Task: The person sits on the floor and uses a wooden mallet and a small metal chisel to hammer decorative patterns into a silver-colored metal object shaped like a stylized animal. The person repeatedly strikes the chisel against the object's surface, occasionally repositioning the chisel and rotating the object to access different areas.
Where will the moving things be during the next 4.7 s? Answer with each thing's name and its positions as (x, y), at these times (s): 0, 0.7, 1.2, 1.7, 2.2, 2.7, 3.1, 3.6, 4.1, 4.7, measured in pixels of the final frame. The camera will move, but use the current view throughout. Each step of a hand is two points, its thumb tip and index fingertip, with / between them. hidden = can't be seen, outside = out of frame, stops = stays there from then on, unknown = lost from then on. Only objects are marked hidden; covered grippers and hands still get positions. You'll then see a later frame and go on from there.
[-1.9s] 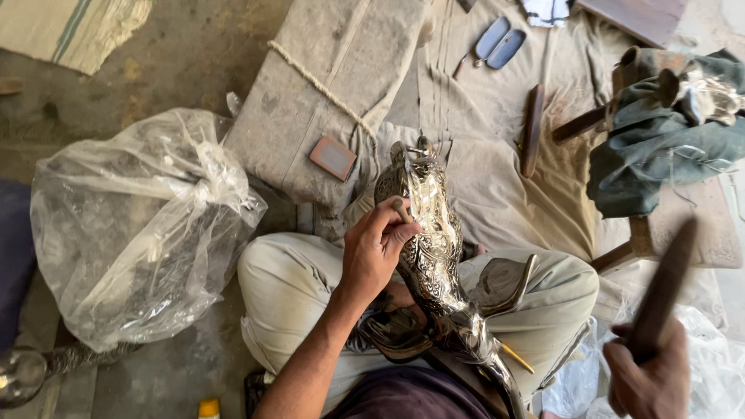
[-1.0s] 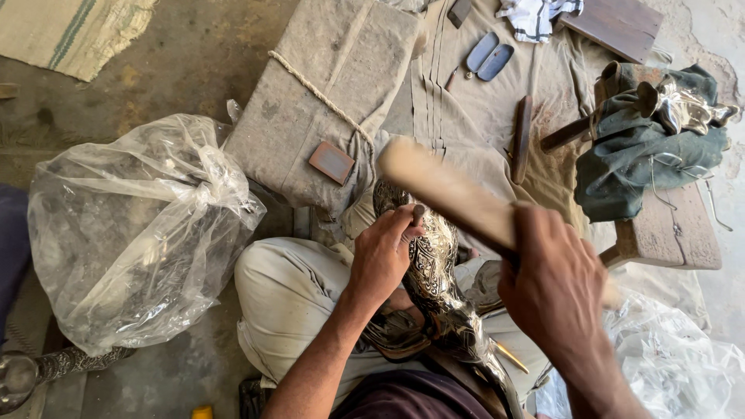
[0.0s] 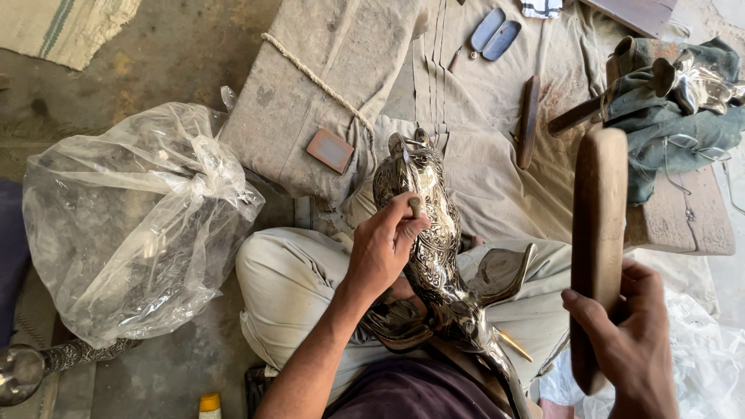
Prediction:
flat wooden mallet: (597, 258) (543, 206) (541, 222) (546, 214) (556, 217) (558, 207) (532, 196) (563, 210) (552, 199) (540, 203)
small metal chisel: (414, 209) (422, 214) (423, 213) (421, 214) (421, 225) (420, 219) (420, 218) (423, 224) (424, 217) (422, 218)
left hand: (426, 222)/(420, 202) (428, 225)/(424, 205) (430, 226)/(427, 206) (427, 225)/(422, 207) (431, 228)/(430, 216) stops
right hand: (571, 291)/(608, 268) (554, 228)/(569, 184) (558, 217)/(544, 189) (552, 209)/(541, 193) (551, 205)/(532, 187) (547, 194)/(528, 178) (552, 205)/(537, 171) (545, 203)/(545, 189) (553, 200)/(543, 180) (554, 206)/(544, 188)

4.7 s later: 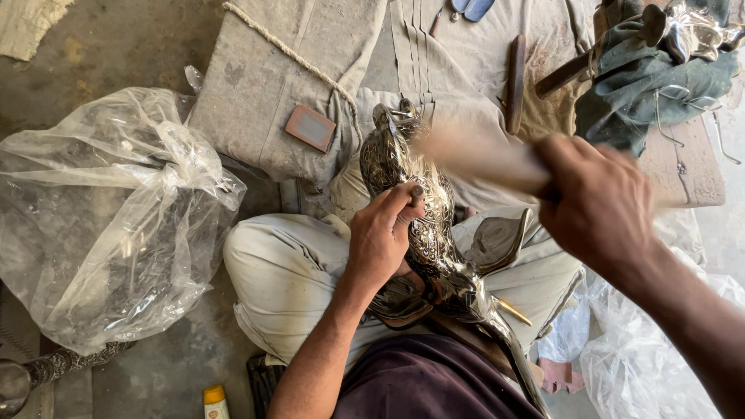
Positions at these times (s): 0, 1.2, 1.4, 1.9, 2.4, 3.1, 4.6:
flat wooden mallet: (541, 172) (554, 177) (550, 187) (557, 175) (553, 172) (559, 171) (543, 160)
small metal chisel: (416, 196) (415, 208) (414, 212) (414, 214) (418, 210) (418, 211) (426, 208)
left hand: (421, 203)/(421, 188) (424, 212)/(420, 193) (425, 213)/(425, 198) stops
right hand: (556, 175)/(545, 157) (546, 174)/(541, 161) (538, 174)/(540, 171) (544, 171)/(547, 161) (549, 166)/(548, 155) (552, 167)/(549, 156) (543, 174)/(544, 146)

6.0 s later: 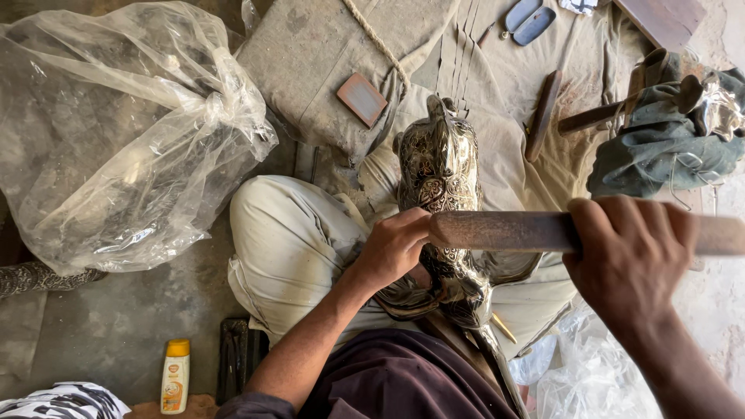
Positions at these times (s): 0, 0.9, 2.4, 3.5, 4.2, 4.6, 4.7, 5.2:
flat wooden mallet: (588, 233) (574, 268) (551, 195) (510, 172) (584, 367) hidden hidden hidden
small metal chisel: hidden (408, 218) (413, 216) (426, 217) (336, 228) (477, 115) (474, 120) (441, 89)
engraved silver elephant figurine: (449, 250) (449, 250) (449, 250) (449, 250) (449, 250) (462, 233) (451, 236) (414, 238)
left hand: (432, 231)/(446, 227) (428, 228)/(417, 218) (435, 222)/(427, 222) (443, 228)/(435, 221) (360, 227)/(348, 219) (474, 130)/(461, 126) (473, 127)/(455, 128) (436, 95)/(436, 111)
right hand: (570, 210)/(580, 210) (543, 273)/(551, 277) (508, 184)/(488, 159) (535, 176)/(529, 150) (556, 380)/(580, 384) (499, 404)/(504, 395) (494, 402)/(497, 392) (473, 366)/(472, 367)

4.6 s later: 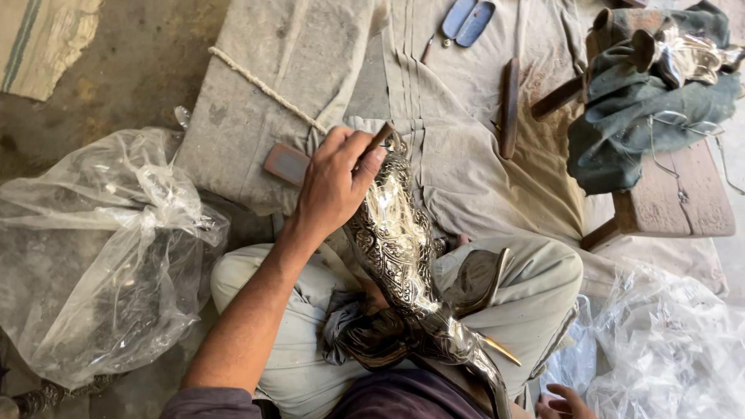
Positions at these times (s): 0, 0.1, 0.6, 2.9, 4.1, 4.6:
small metal chisel: (378, 139) (388, 139) (373, 110) (374, 292) (354, 287) (372, 214)
engraved silver elephant figurine: (403, 254) (402, 255) (399, 255) hidden (411, 174) (411, 174)
left hand: (377, 154)/(370, 152) (386, 148)/(375, 151) (370, 117)/(376, 131) (382, 301)/(389, 309) (371, 294)/(365, 291) (391, 222)/(381, 217)
right hand: (542, 407)/(546, 395) (534, 406)/(536, 393) (497, 371)/(497, 372) unknown

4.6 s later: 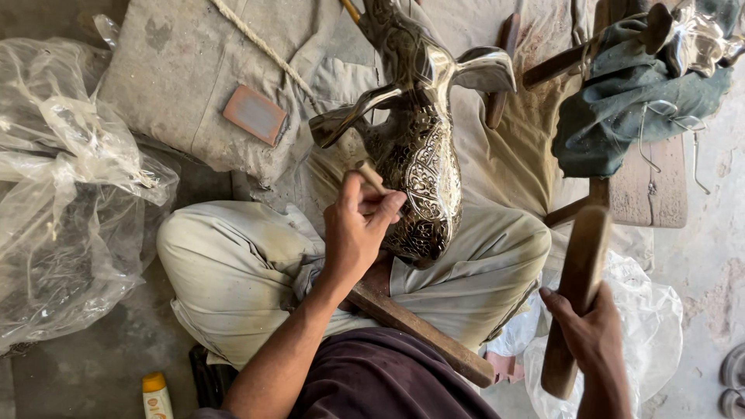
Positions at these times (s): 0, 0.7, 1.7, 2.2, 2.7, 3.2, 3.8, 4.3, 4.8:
flat wooden mallet: (575, 303) (587, 104) (522, 106) (533, 105) (539, 118) (526, 113) (518, 113) (522, 113) (499, 80)
small metal chisel: (374, 179) (412, 166) (417, 170) (417, 172) (413, 177) (413, 172) (412, 173) (413, 175) (408, 168)
left hand: (398, 193)/(383, 183) (428, 185)/(420, 175) (431, 185)/(421, 177) (433, 188)/(422, 178) (426, 182)/(419, 175) stops
right hand: (546, 294)/(572, 282) (609, 117)/(599, 70) (542, 131)/(532, 77) (543, 128)/(531, 86) (545, 126)/(518, 91) (547, 126)/(523, 81) (537, 119)/(509, 77) (535, 107)/(517, 66) (527, 113)/(507, 68)

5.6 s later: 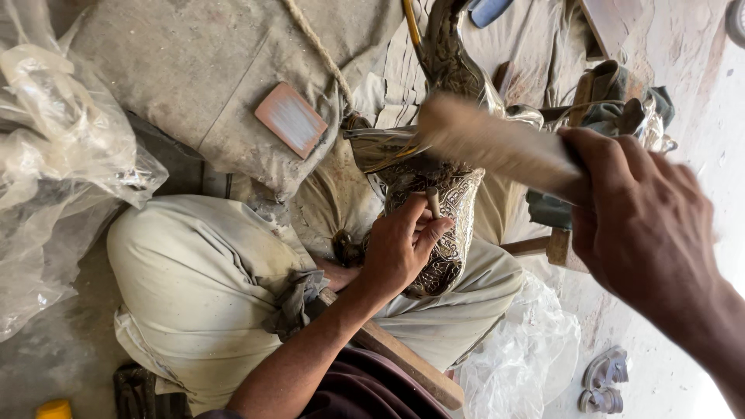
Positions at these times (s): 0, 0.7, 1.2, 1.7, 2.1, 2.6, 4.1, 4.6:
flat wooden mallet: (559, 165) (568, 164) (569, 158) (573, 159) (563, 164) (537, 157) (516, 166) (563, 167)
small metal chisel: (434, 204) (426, 193) (424, 192) (422, 191) (422, 190) (424, 192) (419, 200) (417, 204)
left hand: (450, 220)/(440, 215) (444, 208)/(435, 203) (443, 204)/(432, 204) (442, 202)/(430, 203) (442, 203)/(432, 203) (443, 206)/(431, 205) (437, 207)/(429, 205) (433, 207)/(425, 207)
right hand: (579, 186)/(569, 150) (565, 165)/(552, 131) (572, 153)/(555, 120) (557, 155)/(540, 123) (555, 160)/(540, 124) (547, 168)/(529, 131) (530, 165)/(525, 129) (524, 155)/(511, 134)

